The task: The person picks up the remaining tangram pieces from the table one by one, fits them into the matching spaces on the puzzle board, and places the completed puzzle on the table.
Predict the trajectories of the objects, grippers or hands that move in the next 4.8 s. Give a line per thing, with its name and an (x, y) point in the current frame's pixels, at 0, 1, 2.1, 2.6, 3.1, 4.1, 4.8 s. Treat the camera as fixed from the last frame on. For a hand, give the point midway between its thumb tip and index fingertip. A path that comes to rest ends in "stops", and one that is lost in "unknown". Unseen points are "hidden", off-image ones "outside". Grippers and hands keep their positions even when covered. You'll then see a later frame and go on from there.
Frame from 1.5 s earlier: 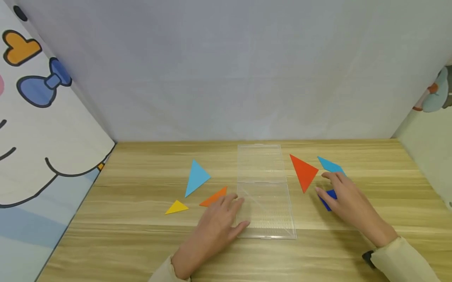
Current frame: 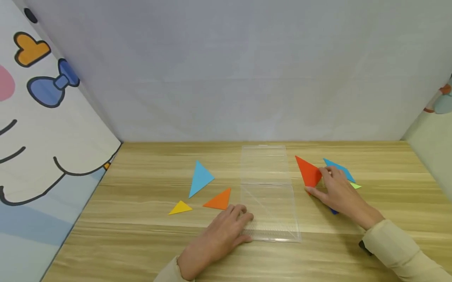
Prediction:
large red triangle piece: (309, 172) (311, 176) (312, 176) (313, 177) (314, 178) (316, 180) (307, 186)

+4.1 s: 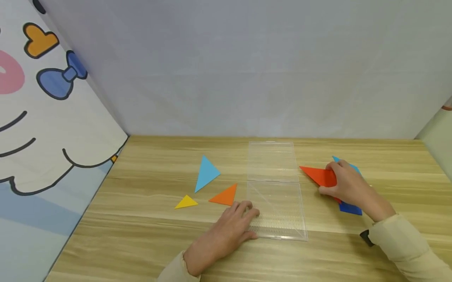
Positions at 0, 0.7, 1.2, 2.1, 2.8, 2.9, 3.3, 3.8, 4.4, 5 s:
large red triangle piece: (324, 179) (315, 184) (310, 187) (302, 190) (297, 195) (296, 196) (292, 202) (287, 207) (281, 212) (276, 217)
right hand: (313, 177) (305, 182) (301, 185) (294, 188) (289, 192) (288, 192) (283, 198) (279, 202) (274, 206) (268, 211)

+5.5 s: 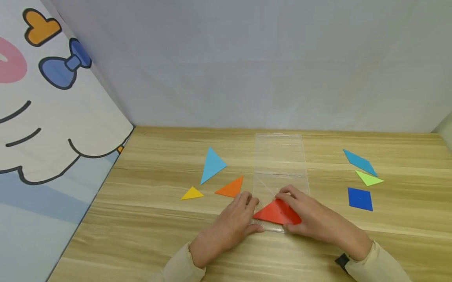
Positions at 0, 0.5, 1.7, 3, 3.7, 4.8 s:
left hand: (256, 212) (256, 212) (256, 212) (255, 211) (255, 206) (233, 177)
right hand: (273, 207) (272, 209) (273, 211) (279, 209) (295, 206) (298, 202)

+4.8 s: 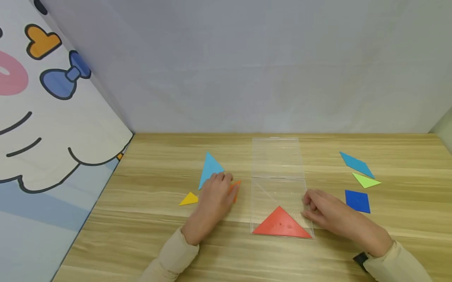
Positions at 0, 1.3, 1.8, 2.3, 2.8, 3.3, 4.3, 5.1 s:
left hand: (231, 182) (217, 169) stops

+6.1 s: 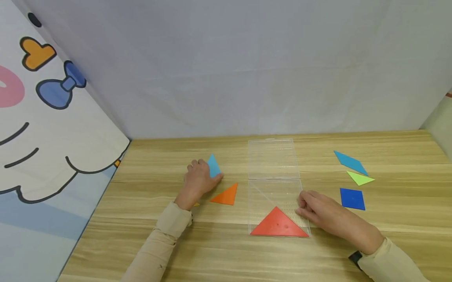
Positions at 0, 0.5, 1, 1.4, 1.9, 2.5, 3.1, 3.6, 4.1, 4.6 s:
large light blue triangle piece: (211, 170) (211, 170) (212, 170) (214, 172) (195, 198) (195, 198) (195, 198) (198, 197) stops
small yellow triangle piece: (196, 204) hidden hidden hidden (188, 231) stops
left hand: (210, 170) (211, 172) (212, 172) (214, 174) (210, 170) (211, 178) (210, 184) (207, 190) (202, 190) (200, 191)

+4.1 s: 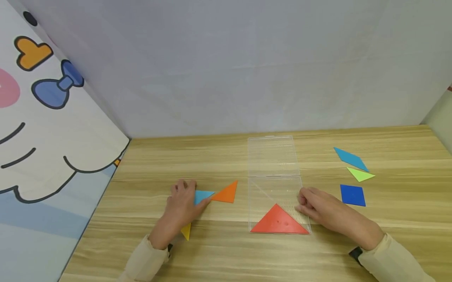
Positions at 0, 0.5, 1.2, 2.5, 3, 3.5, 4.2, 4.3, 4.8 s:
large light blue triangle piece: (198, 197) (198, 194) (199, 192) (199, 190) (199, 190) (200, 188) (218, 190) (221, 190) (230, 190)
left hand: (202, 189) (200, 189) (197, 192) (198, 190) (199, 188) (201, 188) (218, 189) (220, 189) (227, 189)

